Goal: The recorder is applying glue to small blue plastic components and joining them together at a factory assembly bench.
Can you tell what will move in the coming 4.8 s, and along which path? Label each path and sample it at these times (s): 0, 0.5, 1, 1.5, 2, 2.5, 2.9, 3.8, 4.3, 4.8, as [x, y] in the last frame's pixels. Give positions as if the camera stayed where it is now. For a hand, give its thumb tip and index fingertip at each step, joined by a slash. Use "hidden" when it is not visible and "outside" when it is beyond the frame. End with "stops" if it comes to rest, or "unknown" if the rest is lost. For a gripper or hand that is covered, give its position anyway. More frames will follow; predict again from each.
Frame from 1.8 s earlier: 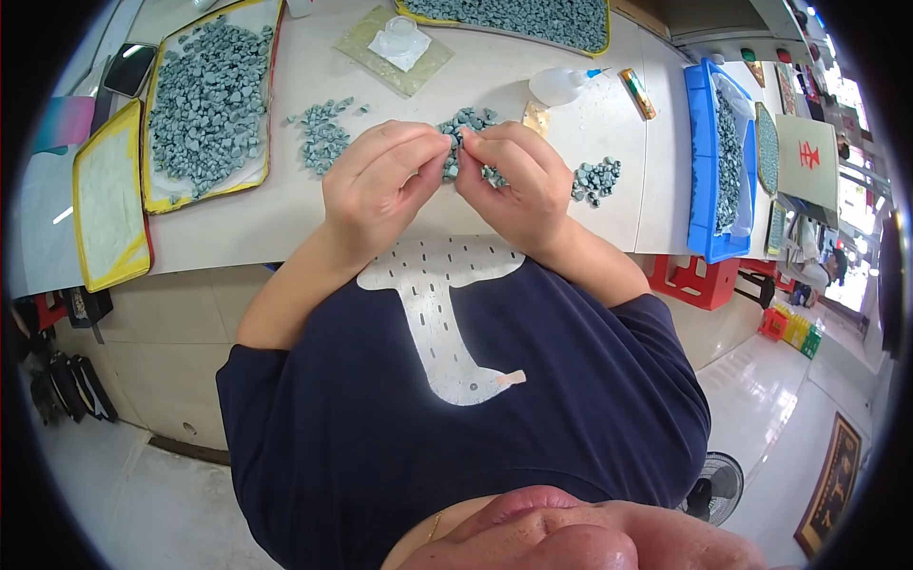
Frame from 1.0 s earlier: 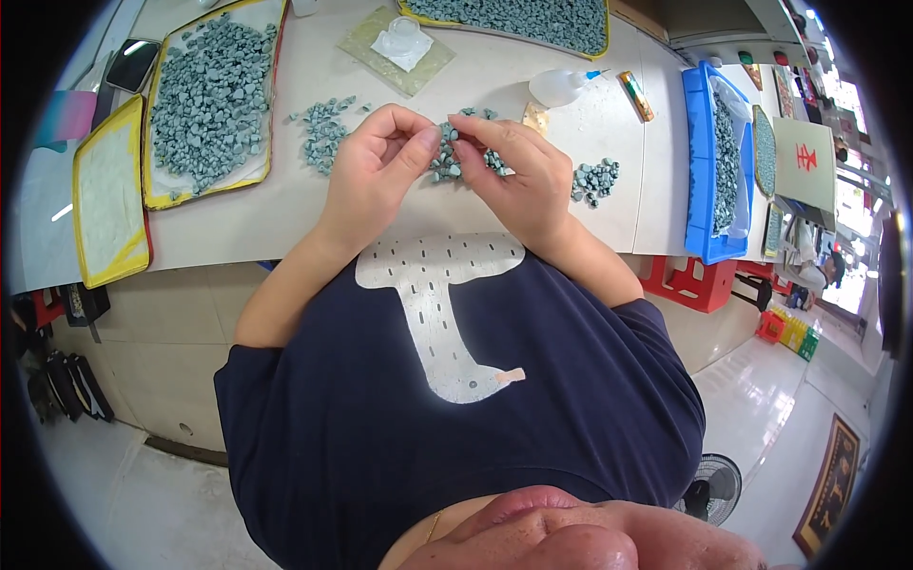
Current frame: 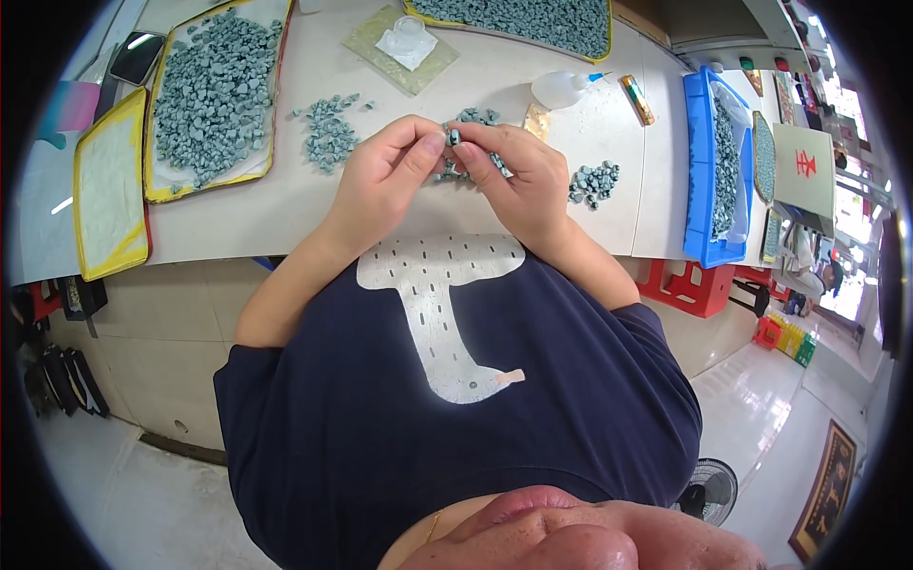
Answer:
translucent squeeze bottle: [311, 4] [311, 4] [311, 4] [311, 4] [311, 4] [311, 4] [311, 4] [311, 4] outside hidden
left hand: [438, 141]/[445, 147] [439, 146]/[441, 159] [449, 146]/[449, 157] [486, 163]/[475, 154] [568, 261]/[594, 216] [583, 266]/[612, 217] [569, 256]/[598, 200] [372, 61]/[339, 6] outside unknown
right hand: [461, 145]/[456, 126] [457, 153]/[446, 125] [475, 155]/[464, 130] [588, 154]/[585, 137] [721, 294]/[716, 294] [742, 317]/[735, 323] [682, 262]/[668, 263] [614, 441]/[588, 410] [619, 393]/[597, 376] [611, 393]/[580, 353]

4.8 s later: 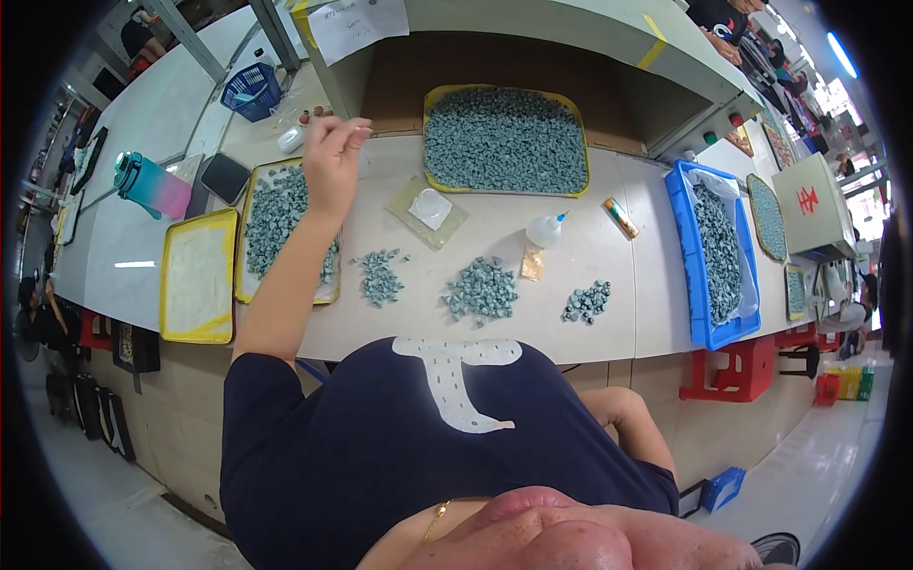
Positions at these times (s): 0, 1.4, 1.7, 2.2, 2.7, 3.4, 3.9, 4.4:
translucent squeeze bottle: hidden [406, 158] [408, 152] [401, 181] [404, 182] [380, 172] [370, 171] [370, 171]
left hand: [369, 131]/[364, 126] [385, 166]/[372, 148] [419, 166]/[403, 139] [403, 187]/[409, 168] [402, 187]/[420, 170] [406, 186]/[397, 167] [418, 225]/[399, 188] [448, 238]/[427, 200]
right hand: [567, 448]/[542, 422] [586, 411]/[571, 392] [589, 408]/[575, 389] [616, 293]/[609, 295] [646, 280]/[634, 279] [641, 277]/[629, 278] stops

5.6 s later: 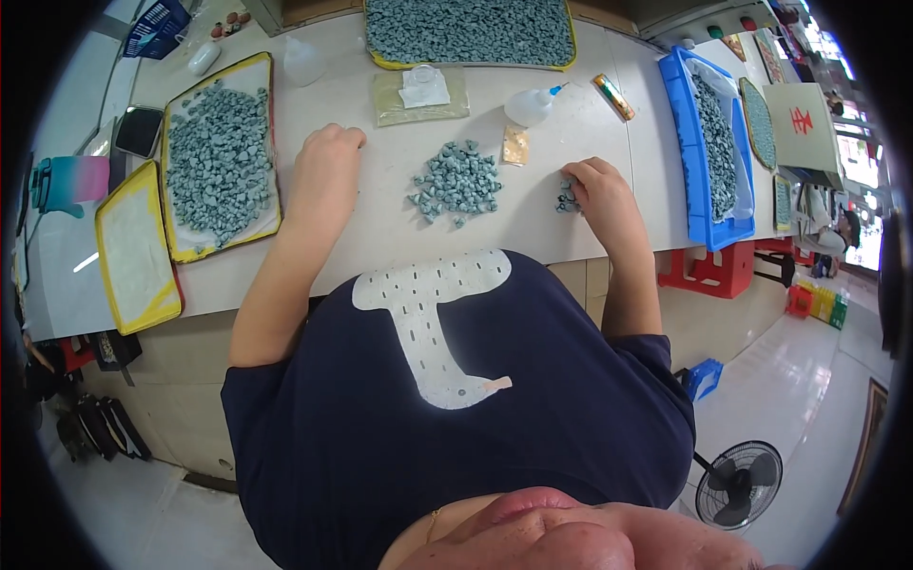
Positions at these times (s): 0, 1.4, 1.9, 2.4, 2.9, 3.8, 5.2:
small blue plastic component: hidden [458, 173] [470, 168] [475, 169] [517, 157] [580, 142] [580, 142]
small blue plastic component: hidden [440, 169] [436, 163] [435, 160] [431, 162] [434, 153] [486, 136]
left hand: [351, 153]/[358, 141] [438, 174]/[440, 172] [431, 162]/[440, 164] [425, 158]/[438, 160] [419, 157]/[434, 161] [420, 147]/[433, 162] [413, 158]/[433, 152]
right hand: [583, 185]/[569, 171] [458, 173]/[448, 161] [468, 164]/[455, 155] [472, 164]/[456, 157] [545, 156]/[549, 150] [441, 165]/[430, 140] [498, 146]/[490, 131]

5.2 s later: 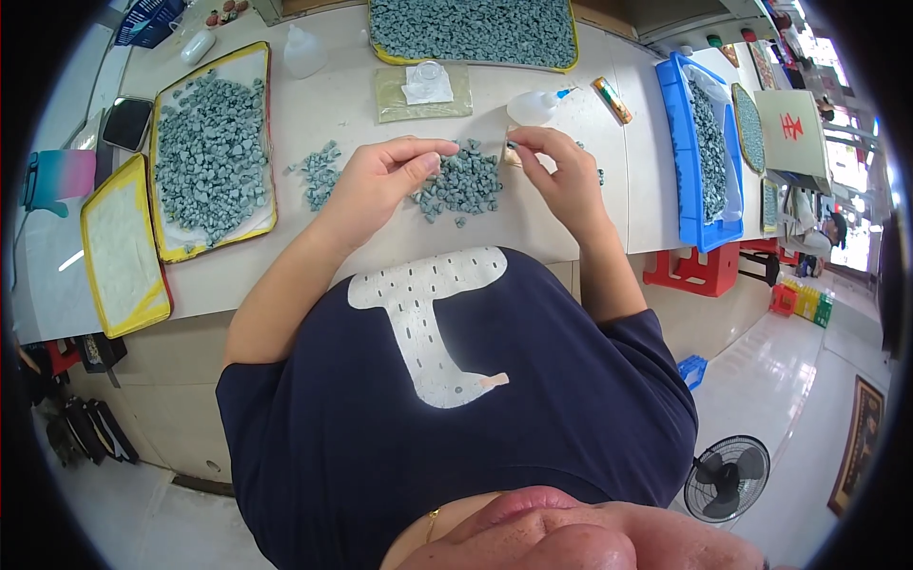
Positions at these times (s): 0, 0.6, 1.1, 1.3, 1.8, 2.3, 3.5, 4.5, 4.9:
small blue plastic component: [509, 144] [534, 119] [509, 126] [478, 143] [471, 76] hidden [421, 109] [428, 134] [580, 136]
small blue plastic cap: hidden hidden hidden [464, 150] [442, 132] [420, 131] [402, 119] [423, 134] [580, 136]
left hand: [439, 163]/[456, 158] [450, 151]/[458, 141] [453, 146]/[458, 142] [459, 152]/[465, 144] [430, 141]/[437, 130] [410, 141]/[417, 129] [394, 135]/[391, 123] [406, 148]/[407, 136] [381, 148]/[381, 135]
right hand: [520, 155]/[514, 139] [546, 127]/[542, 115] [520, 139]/[521, 123] [493, 150]/[493, 135] [481, 95]/[479, 81] [457, 90]/[446, 68] [434, 109]/[424, 113] [442, 144]/[437, 132] [574, 136]/[575, 125]

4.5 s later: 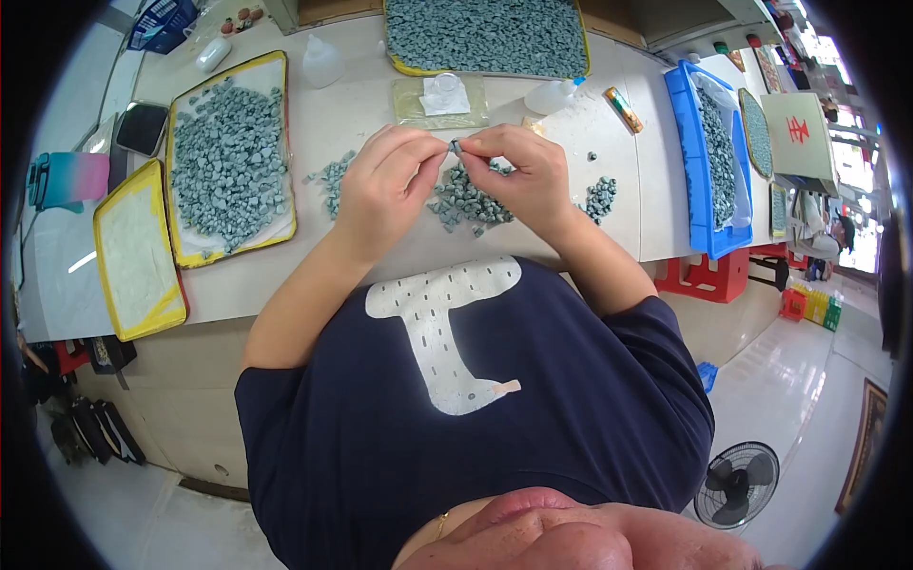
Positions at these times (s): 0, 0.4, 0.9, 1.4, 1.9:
small blue plastic component: [456, 147] [596, 146] hidden hidden hidden
small blue plastic cap: [452, 147] [596, 146] hidden hidden hidden
left hand: [436, 160]/[437, 148] [407, 159]/[407, 146] [328, 171]/[333, 152] [363, 159]/[362, 150] [492, 211]/[495, 182]
right hand: [470, 156]/[466, 144] [590, 147]/[591, 135] [608, 174]/[608, 159] [592, 178]/[589, 156] [529, 221]/[521, 191]

